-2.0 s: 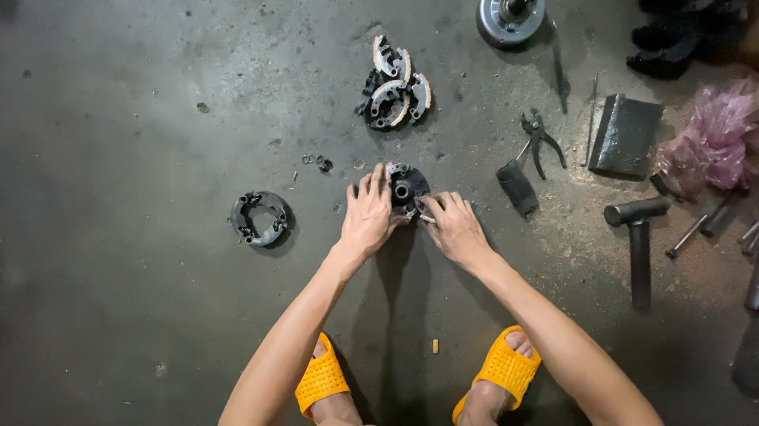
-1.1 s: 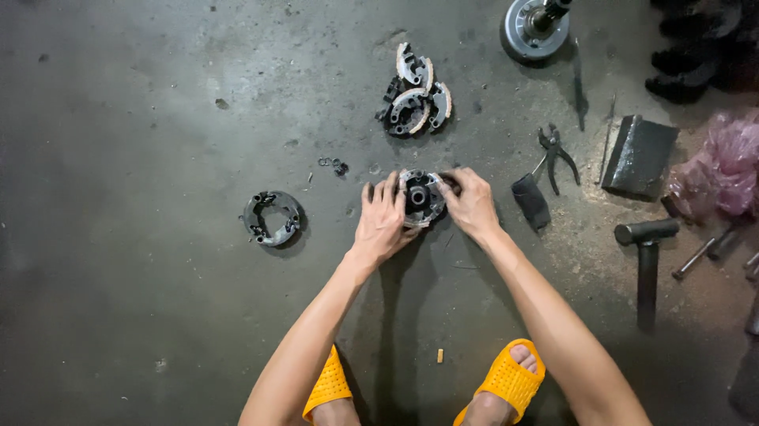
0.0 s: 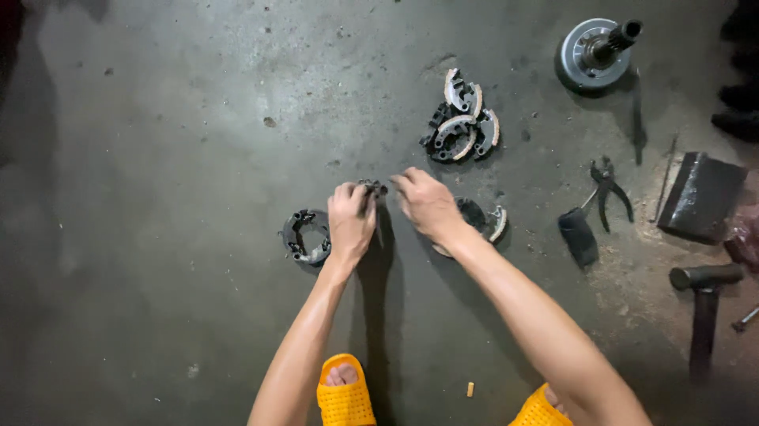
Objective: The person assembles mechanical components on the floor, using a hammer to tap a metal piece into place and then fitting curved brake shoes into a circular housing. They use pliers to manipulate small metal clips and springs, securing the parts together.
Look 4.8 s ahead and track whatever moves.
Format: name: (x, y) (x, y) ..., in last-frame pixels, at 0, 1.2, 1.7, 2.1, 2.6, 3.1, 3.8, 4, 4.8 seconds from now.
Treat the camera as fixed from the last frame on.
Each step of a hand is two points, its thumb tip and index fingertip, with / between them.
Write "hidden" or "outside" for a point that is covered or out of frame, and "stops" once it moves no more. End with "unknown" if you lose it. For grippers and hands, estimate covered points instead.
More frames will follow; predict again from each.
round clutch plate with pale-lined shoes: (472, 222) (455, 218) (457, 219) (458, 219) (461, 218) (457, 226) (459, 212) stops
left hand: (374, 197)/(369, 195) (407, 222)/(404, 217) (457, 246)/(442, 199) (455, 251)/(440, 199) (458, 252)/(446, 196) (434, 242)/(459, 209) (464, 248)/(440, 195) (400, 206)/(393, 191) (455, 271)/(450, 249)
right hand: (399, 193)/(398, 184) (472, 213)/(486, 210) (474, 211)/(484, 211) (512, 203)/(522, 182) (487, 203)/(488, 192) (490, 240)/(488, 234) (490, 200)/(512, 193) (526, 197)/(541, 186) (466, 276)/(462, 267)

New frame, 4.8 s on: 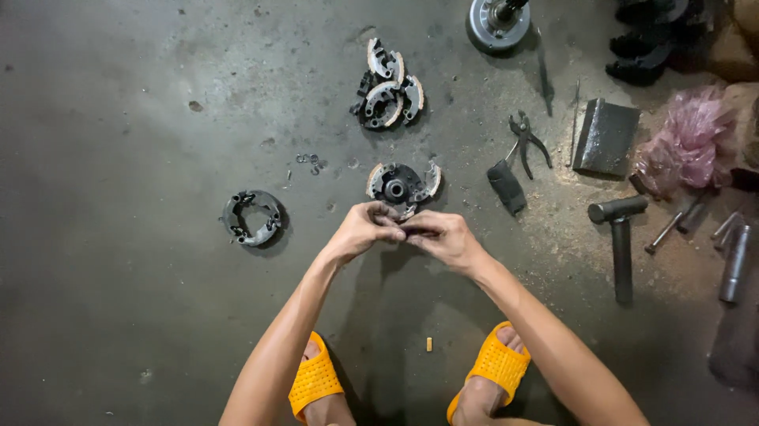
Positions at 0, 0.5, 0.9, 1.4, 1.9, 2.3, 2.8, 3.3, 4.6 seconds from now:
round clutch plate with pale-lined shoes: (397, 189) (399, 195) (400, 190) (401, 186) (401, 188) (383, 193) (381, 194) (379, 200) (379, 200)
dark worn curved brake shoe: (232, 211) (232, 211) (232, 211) (232, 211) (232, 211) (232, 211) (232, 211) (232, 211) (245, 222)
left hand: (400, 238)/(395, 219) (407, 228)/(378, 170) (406, 222)/(382, 167) (410, 225)/(383, 164) (407, 220)/(385, 165) (345, 208)/(370, 155) (393, 223)/(361, 178) (270, 171)/(271, 167) (226, 227)/(226, 213)
right hand: (408, 239)/(404, 230) (413, 187)/(417, 182) (422, 185)/(421, 177) (437, 169)/(433, 152) (420, 170)/(419, 168) (413, 224)/(413, 221) (401, 177)/(423, 161) (442, 174)/(451, 165) (276, 225)/(276, 210)

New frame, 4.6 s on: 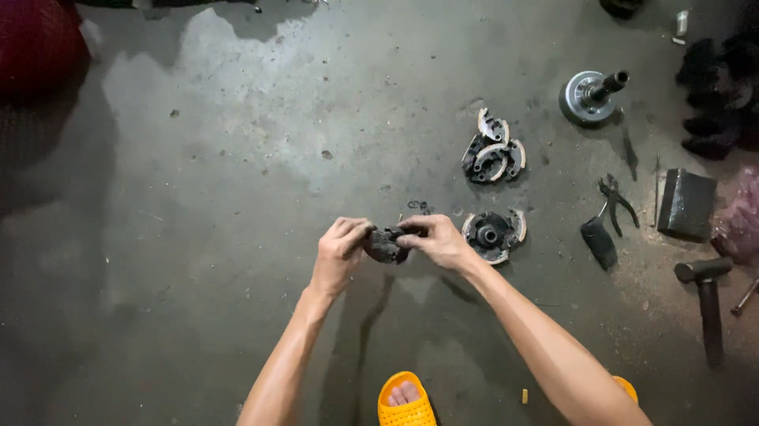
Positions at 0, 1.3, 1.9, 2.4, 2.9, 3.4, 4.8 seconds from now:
dark worn curved brake shoe: (398, 240) (409, 216) (406, 228) (405, 232) (406, 230) (415, 227) (436, 227)
dark worn curved brake shoe: (372, 240) (370, 244) (380, 219) (385, 233) (386, 234) (394, 223) (385, 207)
dark worn curved brake shoe: (384, 253) (385, 258) (382, 246) (383, 244) (392, 258) (391, 239) (377, 222)
left hand: (363, 242)/(372, 228) (375, 245)/(370, 251) (377, 236)/(375, 241) (377, 243)/(380, 239) (389, 240)/(391, 244) (388, 228)/(387, 237) (363, 228)/(352, 224)
right hand: (402, 244)/(400, 232) (404, 224)/(404, 211) (396, 237)/(401, 220) (410, 245)/(396, 209) (406, 240)/(401, 225) (415, 240)/(414, 225) (659, 151)/(677, 158)

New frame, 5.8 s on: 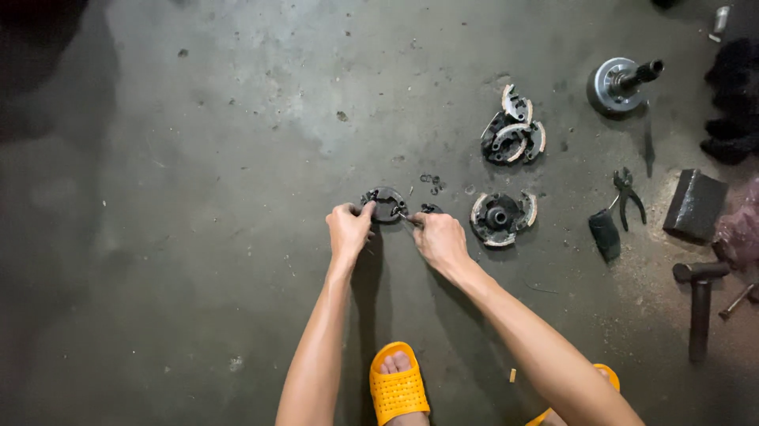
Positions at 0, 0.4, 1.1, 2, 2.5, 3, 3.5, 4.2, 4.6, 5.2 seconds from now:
dark worn curved brake shoe: (388, 195) (393, 199) (402, 202) (399, 200) (359, 211) stops
dark worn curved brake shoe: (375, 217) (380, 221) (382, 220) (381, 219) (382, 213) (383, 206) (403, 209) (414, 221) (422, 231) (421, 229)
thin metal hook rod: (409, 218) (408, 215) (410, 228) (410, 223) (427, 253) (476, 209) (464, 224) hidden hidden hidden
left hand: (372, 208)/(368, 225) (373, 210)/(370, 225) (376, 207)/(373, 222) (379, 209)/(371, 219) (383, 207)/(393, 196) (388, 216)/(381, 214) (402, 214)/(401, 204) (418, 225)/(419, 222) (429, 236)/(428, 227) (428, 241)/(419, 236)
right hand: (422, 231)/(412, 226) (419, 225)/(413, 228) (414, 238)/(406, 231) (410, 228)/(413, 229) (425, 264)/(422, 258) (459, 208)/(455, 204) (450, 216)/(446, 213) (428, 216)/(449, 225) (431, 221)/(448, 229) (433, 223)/(451, 222)

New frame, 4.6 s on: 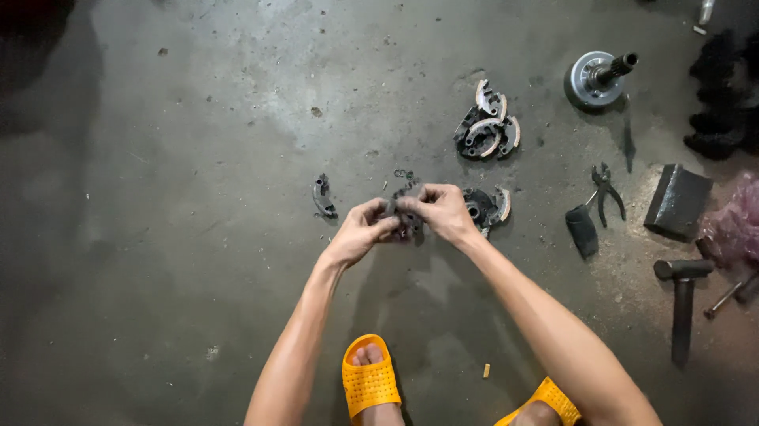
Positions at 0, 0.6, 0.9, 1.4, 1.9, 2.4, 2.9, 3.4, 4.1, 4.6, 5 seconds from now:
dark worn curved brake shoe: (394, 217) (395, 216) (392, 214) (391, 211) (367, 197) (373, 201) (388, 211) (387, 205) (357, 193) stops
thin metal hook rod: hidden hidden hidden hidden (405, 190) (397, 199) hidden hidden (391, 203) stops
left hand: (398, 221)/(399, 213) (400, 227)/(393, 223) (397, 222)/(391, 218) (394, 219)/(387, 221) (369, 204)/(367, 196) (376, 209)/(375, 198) (395, 225)/(389, 220) (403, 214)/(397, 204) (364, 194)/(364, 194) stops
right hand: (401, 207)/(418, 215) (405, 209)/(422, 208) (400, 205)/(420, 218) (403, 206)/(419, 213) (414, 197)/(410, 190) (402, 204)/(398, 201) (394, 208)/(410, 212) (404, 199)/(420, 196) (402, 212)/(401, 207) (397, 214)/(393, 213) (394, 210)/(389, 188)

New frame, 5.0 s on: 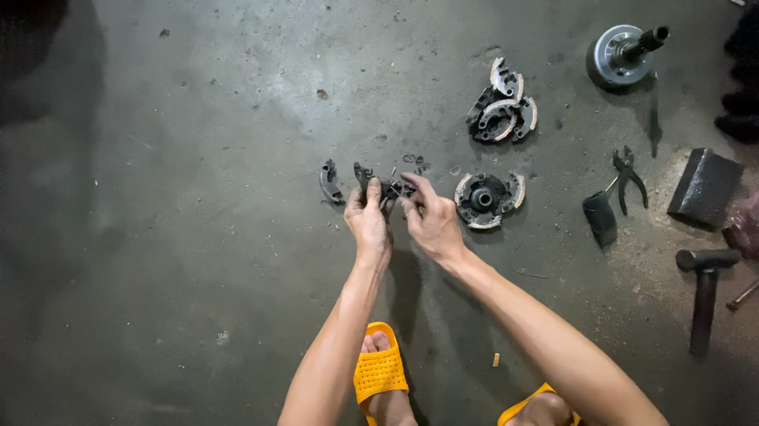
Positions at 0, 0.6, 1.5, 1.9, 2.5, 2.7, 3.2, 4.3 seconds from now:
dark worn curved brake shoe: (366, 183) (377, 180) (367, 188) (370, 191) (380, 186) (371, 179) (368, 192) (392, 188)
thin metal hook rod: (400, 195) (399, 198) (399, 201) (400, 201) (421, 177) (427, 170) (461, 137) (461, 137)
dark-handled screwdriver: (655, 124) (655, 124) (655, 124) (655, 124) (655, 124) (655, 124) (655, 124) (461, 215)
left hand: (374, 180)/(376, 185) (371, 176)/(383, 189) (370, 188)/(369, 187) (372, 192)/(376, 194) (378, 186)/(388, 193) (375, 179)/(373, 188) (360, 188)/(354, 215) (375, 191)/(383, 173)
right hand: (405, 201)/(400, 178) (407, 204)/(396, 186) (404, 211)/(402, 209) (401, 211)/(399, 206) (408, 208)/(402, 190) (432, 185)/(432, 177) (618, 138)/(618, 133) (452, 223)/(457, 210)

